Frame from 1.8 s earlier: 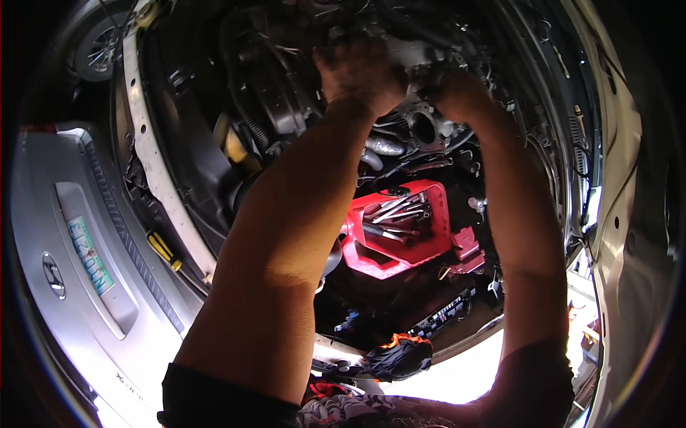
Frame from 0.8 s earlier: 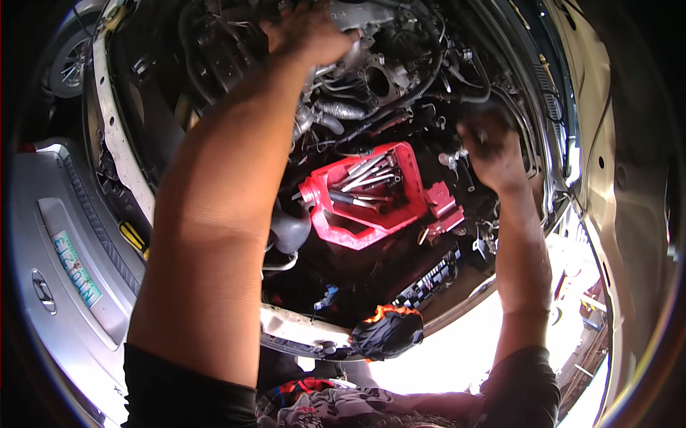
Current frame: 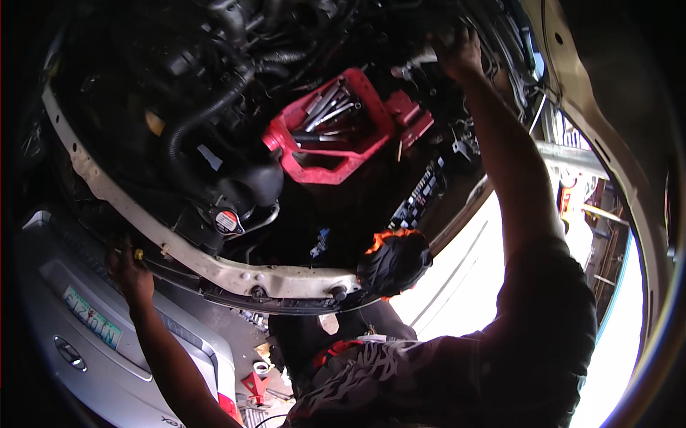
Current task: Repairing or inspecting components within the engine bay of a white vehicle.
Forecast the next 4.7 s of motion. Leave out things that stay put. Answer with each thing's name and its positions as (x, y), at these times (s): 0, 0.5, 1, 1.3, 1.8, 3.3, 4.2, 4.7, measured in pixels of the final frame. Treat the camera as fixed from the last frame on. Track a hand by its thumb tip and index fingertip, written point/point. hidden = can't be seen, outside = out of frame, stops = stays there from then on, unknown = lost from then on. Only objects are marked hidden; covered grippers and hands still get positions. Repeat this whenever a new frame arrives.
yellow and black screwdriver: (138, 256) (122, 262) (203, 69) (275, 5) outside (288, 2) (288, 7) (311, 17)
left hand: (135, 256)/(124, 236) (111, 266)/(105, 248) (190, 100)/(187, 71) (263, 16)/(266, 12) (264, 6)/(258, 5) (264, 22)/(266, 25) (277, 20)/(273, 24) (310, 29)/(304, 31)
right hand: (427, 35)/(447, 21) (407, 27)/(431, 14) (404, 35)/(425, 18) stops

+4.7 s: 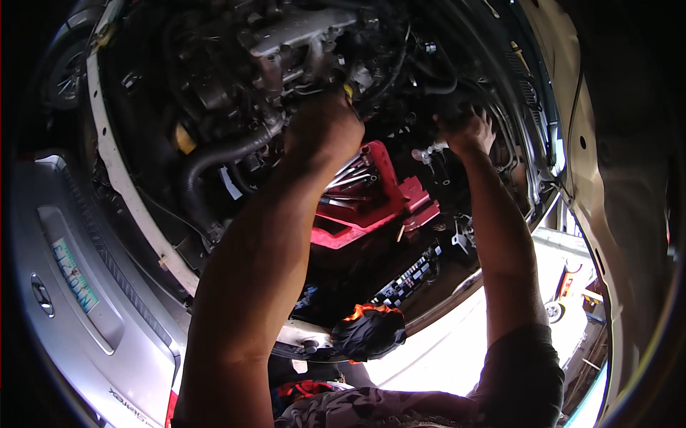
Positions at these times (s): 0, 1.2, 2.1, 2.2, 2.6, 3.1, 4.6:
yellow and black screwdriver: (347, 92) (343, 15) (377, 23) (371, 9) (340, 39) (141, 221) (138, 251)
left hand: (346, 99)/(341, 98) (337, 36)/(324, 24) (364, 36)/(356, 19) (363, 34)/(353, 16) (351, 51)/(329, 27) (151, 234)/(147, 223) (326, 231)/(332, 203)
right hand: (438, 117)/(463, 102) (437, 117)/(463, 103) (439, 119)/(463, 106) (439, 120)/(464, 106) (437, 117)/(463, 101) (449, 117)/(476, 99) (357, 209)/(351, 196)

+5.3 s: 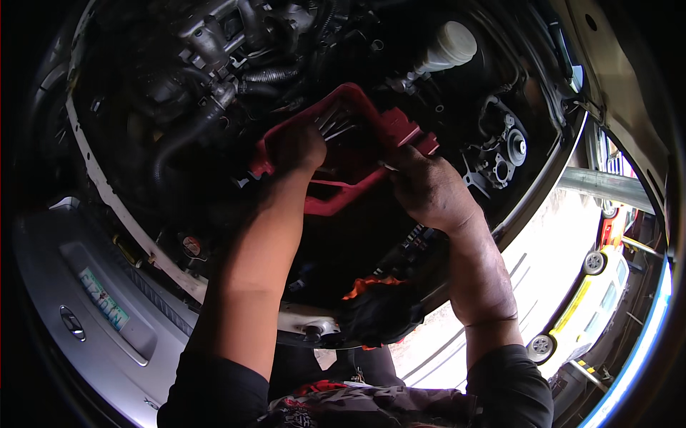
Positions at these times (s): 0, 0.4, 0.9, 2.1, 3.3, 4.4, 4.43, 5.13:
ratchet wrench with black grip: (322, 169) (333, 164) (342, 179) (335, 124) (353, 151) outside outside outside
metal socket extension: (390, 167) (388, 160) (373, 177) (415, 160) (392, 157) hidden hidden hidden
left hand: (311, 137)/(311, 131) (318, 139)/(319, 129) (343, 177)/(355, 163) (339, 129)/(336, 131) (370, 140)/(375, 146) (162, 31)/(143, 26) (184, 13)/(160, 7) (242, 21)/outside
right hand: (400, 177)/(390, 161) (400, 172)/(390, 156) (389, 184)/(376, 171) (409, 164)/(408, 139) (386, 168)/(389, 148) outside outside outside

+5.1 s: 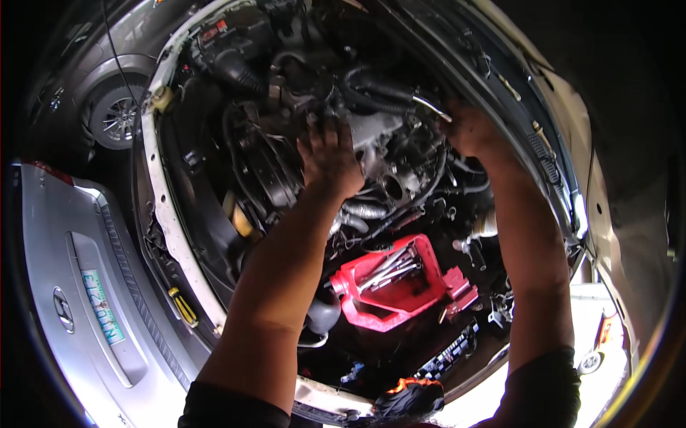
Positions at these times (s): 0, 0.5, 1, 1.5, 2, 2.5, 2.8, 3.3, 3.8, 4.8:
ratchet wrench with black grip: (414, 98) (423, 86) (415, 79) (429, 82) (440, 84) (442, 77) (440, 74) (462, 81) (430, 77) (439, 82)
left hand: (366, 157)/(348, 115) (370, 154)/(340, 108) (399, 83)/(393, 51) (388, 72)/(379, 66) (363, 105)/(348, 99) (365, 131)/(344, 113) (369, 127)/(348, 110) (373, 134)/(353, 117) (408, 87)/(380, 42) (371, 113)/(342, 104)
right hand: (448, 118)/(454, 106) (437, 113)/(446, 108) (439, 112)/(438, 104) (440, 111)/(440, 107) (447, 113)/(449, 107) (467, 114)/(466, 100) (468, 115)/(467, 115) (463, 117)/(468, 113) (455, 110)/(456, 106) (450, 105)/(460, 102)

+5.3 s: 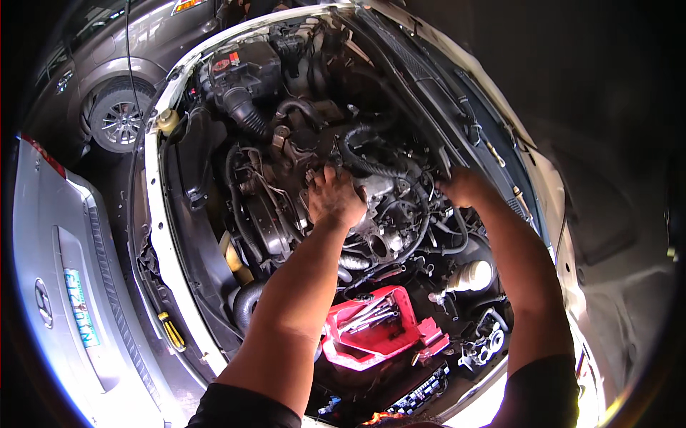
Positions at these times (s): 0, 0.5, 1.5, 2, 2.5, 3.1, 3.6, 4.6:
ratchet wrench with black grip: (442, 153) (419, 192) (419, 219) (407, 300) (365, 374) (379, 315) (373, 320) (369, 321)
metal socket extension: hidden hidden hidden (459, 326) (397, 378) (407, 373) (411, 369) (425, 203)
left hand: (361, 188)/(341, 174) (359, 187)/(343, 174) (362, 188)/(344, 173) (363, 184)/(345, 167) (380, 370)/(388, 371) (368, 330)/(368, 327) (368, 340)/(360, 328) (220, 249)/(177, 246)
right hand: (442, 190)/(448, 184) (447, 187)/(444, 180) (428, 207)/(423, 196) (452, 308)/(455, 288) (388, 381)/(391, 373) (403, 382)/(406, 372) (411, 375)/(412, 362) (438, 192)/(442, 184)

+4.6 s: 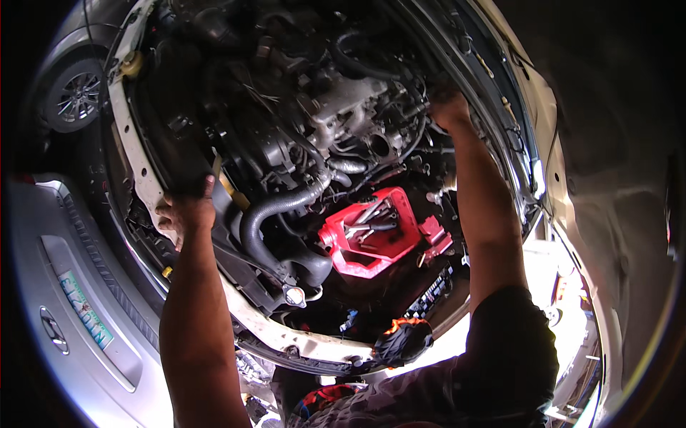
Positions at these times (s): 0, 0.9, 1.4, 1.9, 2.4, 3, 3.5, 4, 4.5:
right hand: (432, 99)/(435, 92) (430, 100)/(431, 94) (425, 100)/(425, 95) (427, 98)/(428, 93) (424, 97)/(429, 93) (427, 98)/(429, 92) (431, 101)/(433, 93) (427, 99)/(428, 93) (410, 98)/(413, 98)

